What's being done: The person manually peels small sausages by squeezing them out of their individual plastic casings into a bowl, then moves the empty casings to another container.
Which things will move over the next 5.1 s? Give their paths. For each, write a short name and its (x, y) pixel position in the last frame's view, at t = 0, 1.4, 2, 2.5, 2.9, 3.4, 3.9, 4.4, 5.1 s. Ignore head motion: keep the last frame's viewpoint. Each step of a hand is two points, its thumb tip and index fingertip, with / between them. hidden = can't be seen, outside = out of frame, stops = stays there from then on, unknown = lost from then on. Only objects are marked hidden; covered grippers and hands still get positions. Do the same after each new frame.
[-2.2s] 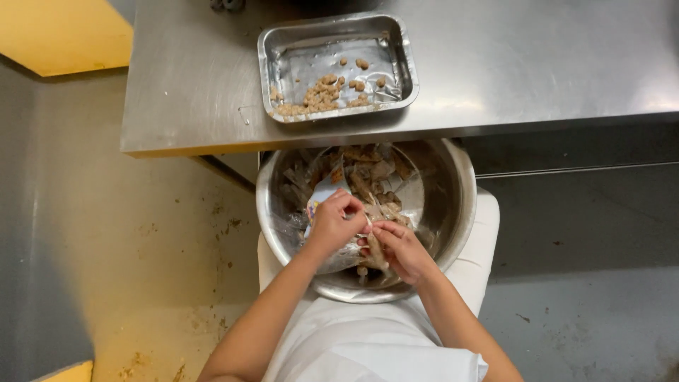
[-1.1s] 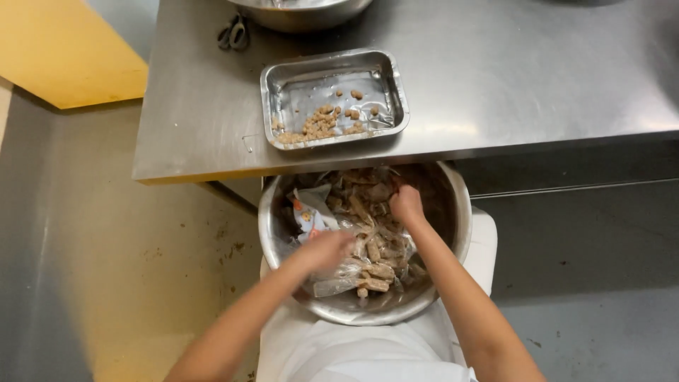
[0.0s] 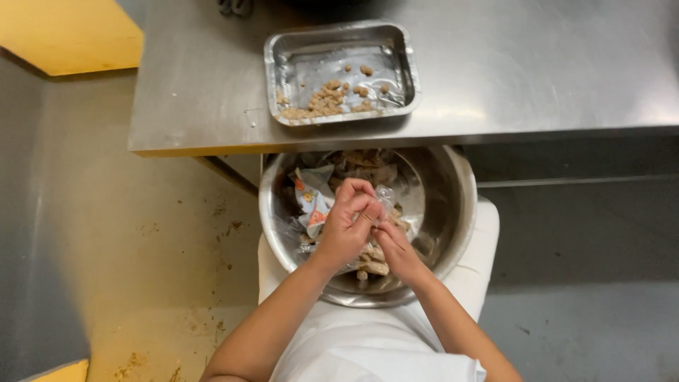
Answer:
patterned white cloth: (314, 198) (314, 198) (314, 198) (314, 198) (314, 198) (314, 198) (314, 198) (314, 198) (345, 225)
metal safety pin: (250, 117) (392, 213) (392, 218) (242, 120) (250, 122) stops
small sausage in plastic casing: (377, 221) (380, 224) (383, 217) (377, 223) (370, 199) (373, 228) (367, 244) (369, 245) (355, 246)
left hand: (378, 204)/(381, 220) (377, 214)/(385, 213) (371, 219)/(386, 218) (255, 128)/(254, 121) (389, 225)/(398, 234) (370, 227)/(370, 220) (363, 236)/(362, 232) (366, 228)/(367, 225) (341, 215)/(343, 227)
right hand: (375, 229)/(370, 237) (390, 202)/(386, 205) (394, 202)/(390, 207) (385, 211)/(379, 214) (390, 194)/(386, 193) (374, 221)/(374, 216) (365, 236)/(367, 228) (372, 234)/(363, 231) (351, 243)/(345, 247)

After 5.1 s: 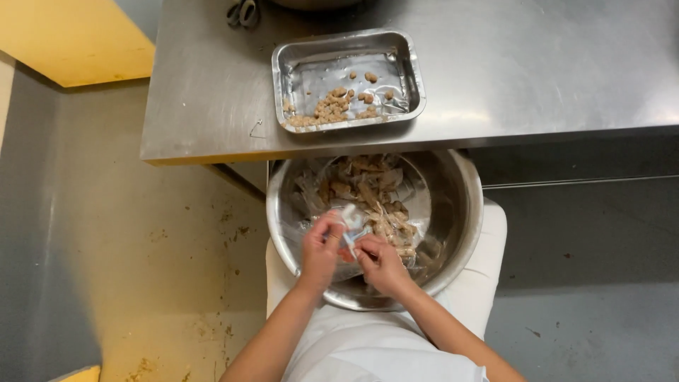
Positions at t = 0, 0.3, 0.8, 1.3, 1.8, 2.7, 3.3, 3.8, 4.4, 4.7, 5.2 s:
patterned white cloth: (348, 231) (340, 220) (314, 215) stops
small sausage in plastic casing: (359, 253) (358, 233) hidden hidden hidden hidden hidden hidden hidden hidden hidden
small sausage in plastic casing: hidden hidden (373, 195) (396, 231) (371, 233) (368, 220) (374, 227) (369, 216) (373, 221) (387, 223) (378, 240)
left hand: (343, 222)/(345, 233) (360, 233)/(342, 190) (338, 187)/(362, 169) (390, 227)/(397, 226) (372, 214)/(372, 229) (311, 179)/(326, 177) (368, 209)/(363, 219) (253, 123)/(257, 124) (364, 201)/(371, 203) (373, 218)/(380, 226) (373, 231)/(375, 222)
right hand: (354, 250)/(349, 254) (366, 216)/(357, 208) (372, 198)/(380, 188) (401, 222)/(393, 200) (378, 234)/(360, 222) (384, 209)/(379, 208) (385, 202)/(382, 207) (383, 213)/(374, 213) (380, 226)/(383, 231) (389, 224)/(384, 208) (379, 225)/(377, 220)

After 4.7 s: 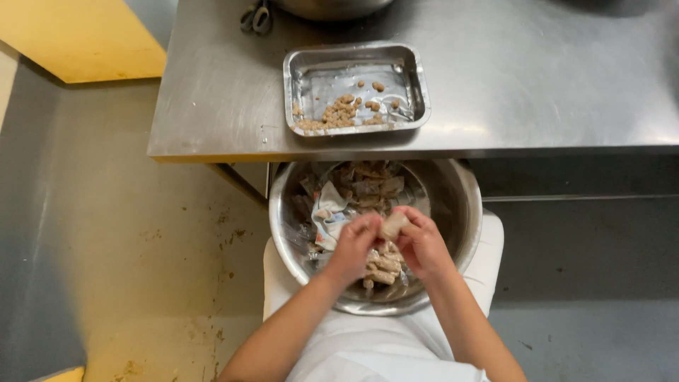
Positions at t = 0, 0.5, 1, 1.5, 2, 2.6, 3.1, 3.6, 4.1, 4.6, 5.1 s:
patterned white cloth: (330, 215) (330, 215) (330, 215) (330, 215) (350, 213) (367, 214) (352, 227) stops
metal safety pin: (265, 133) (265, 133) (265, 133) (265, 133) (265, 133) (265, 133) (265, 133) (265, 133) (265, 133) (262, 158) (409, 218)
small sausage in plastic casing: (393, 225) (383, 241) (374, 254) (378, 250) (373, 252) (371, 247) hidden hidden hidden hidden hidden
small sausage in plastic casing: hidden hidden hidden hidden hidden hidden (400, 237) (397, 228) (361, 243) (382, 241) (393, 230)
left hand: (379, 219)/(386, 227) (379, 231)/(381, 223) (371, 242)/(371, 236) (371, 243)/(374, 240) (351, 226)/(349, 222) (336, 205)/(346, 198) (365, 118)/(360, 64) (406, 210)/(416, 216) (356, 194)/(361, 206) (261, 156)/(265, 146) (394, 214)/(402, 216)
right hand: (394, 226)/(389, 210) (384, 227)/(382, 222) (374, 240)/(375, 232) (379, 245)/(370, 240) (370, 239)/(365, 240) (368, 236)/(360, 237) (404, 242)/(406, 240) (402, 234)/(389, 228) (379, 237)/(369, 251) (392, 233)/(391, 237) (404, 204)/(398, 205)

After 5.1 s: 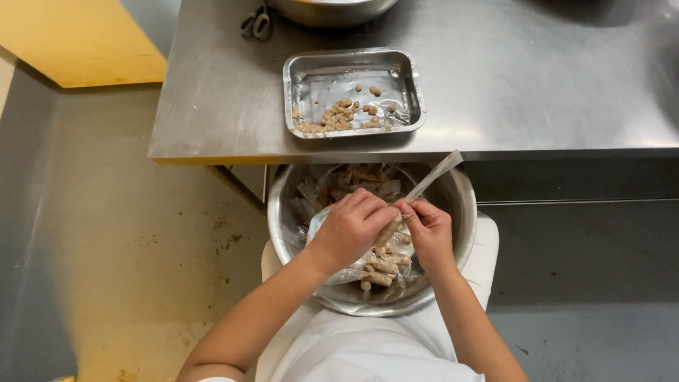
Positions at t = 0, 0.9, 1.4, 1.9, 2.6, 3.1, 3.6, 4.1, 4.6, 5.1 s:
patterned white cloth: (321, 225) (321, 225) (321, 225) (321, 225) (321, 225) (321, 225) (321, 225) (371, 220) (352, 198) (333, 207)
metal safety pin: (404, 216) (265, 121) (266, 128) stops
small sausage in plastic casing: (388, 229) (386, 219) (380, 222) (380, 236) (386, 241) (375, 261) (380, 258) (375, 246) (373, 229) hidden
left hand: (389, 213)/(397, 214) (262, 118)/(253, 110) (375, 206)/(379, 214) (381, 212)/(386, 219) (381, 228)/(380, 230) (376, 253)/(376, 248) (374, 226)/(375, 221) (378, 229)/(376, 224) (371, 220)/(349, 183) (387, 184)/(393, 170)
right hand: (400, 204)/(394, 206) (400, 212)/(391, 222) (380, 230)/(384, 233) (391, 225)/(390, 222) (386, 230)/(383, 227) (379, 256)/(380, 250) (381, 238)/(374, 235) (374, 240)/(371, 244) (381, 218)/(371, 210) (365, 239)/(369, 225)

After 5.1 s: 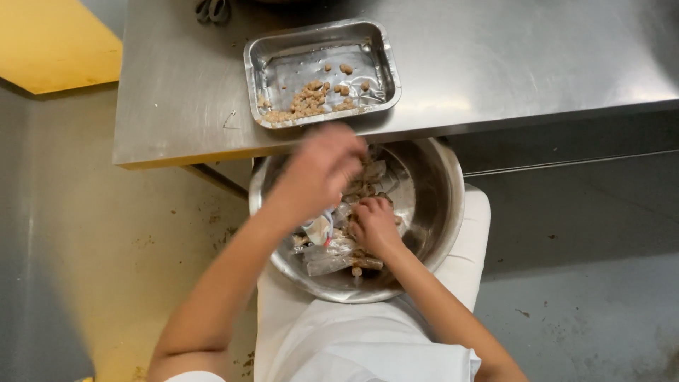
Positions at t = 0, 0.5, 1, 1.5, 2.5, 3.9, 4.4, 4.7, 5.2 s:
small sausage in plastic casing: (355, 226) (363, 237) (355, 229) (378, 226) (367, 212) (359, 199) (370, 223) (368, 230) (363, 243)
left hand: (359, 171)/(364, 155) (367, 209)/(370, 212) (353, 200)/(358, 220) (240, 157)/(232, 138) (365, 209)/(360, 213) (359, 212)/(361, 216) (368, 209)/(365, 199) (363, 215)/(366, 213) (357, 233)/(360, 227)
right hand: (352, 224)/(355, 210) (362, 217)/(361, 220) (361, 227)/(346, 230) (372, 221)/(369, 227) (369, 196)/(366, 206) (379, 201)/(377, 201) (373, 214)/(370, 208) (369, 216)/(362, 215) (364, 233)/(370, 225)

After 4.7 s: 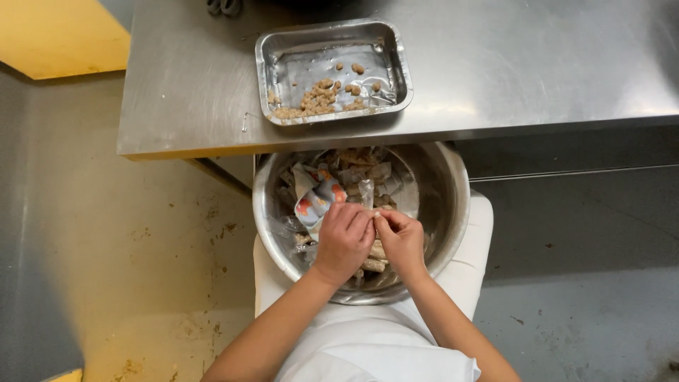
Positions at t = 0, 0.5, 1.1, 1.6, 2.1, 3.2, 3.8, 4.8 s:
patterned white cloth: (315, 198) (315, 198) (315, 198) (357, 218) (310, 198) (296, 218) stops
metal safety pin: (245, 121) (245, 121) (245, 121) (245, 121) (245, 121) (245, 121) (247, 146) (245, 111)
small sausage in plastic casing: (375, 231) (368, 243) (370, 243) (357, 240) (343, 223) hidden hidden hidden
left hand: (371, 216)/(374, 213) (362, 233)/(365, 227) (359, 212)/(360, 207) (354, 219)/(353, 226) (344, 227)/(348, 216) (351, 187)/(356, 205) (251, 148)/(250, 133) (239, 107)/(239, 107)
right hand: (376, 217)/(368, 216) (369, 234)/(375, 225) (369, 225)/(360, 226) (357, 232)/(353, 236) (378, 166)/(377, 164) (361, 217)/(360, 227) (364, 216)/(358, 218) (377, 204)/(371, 207)

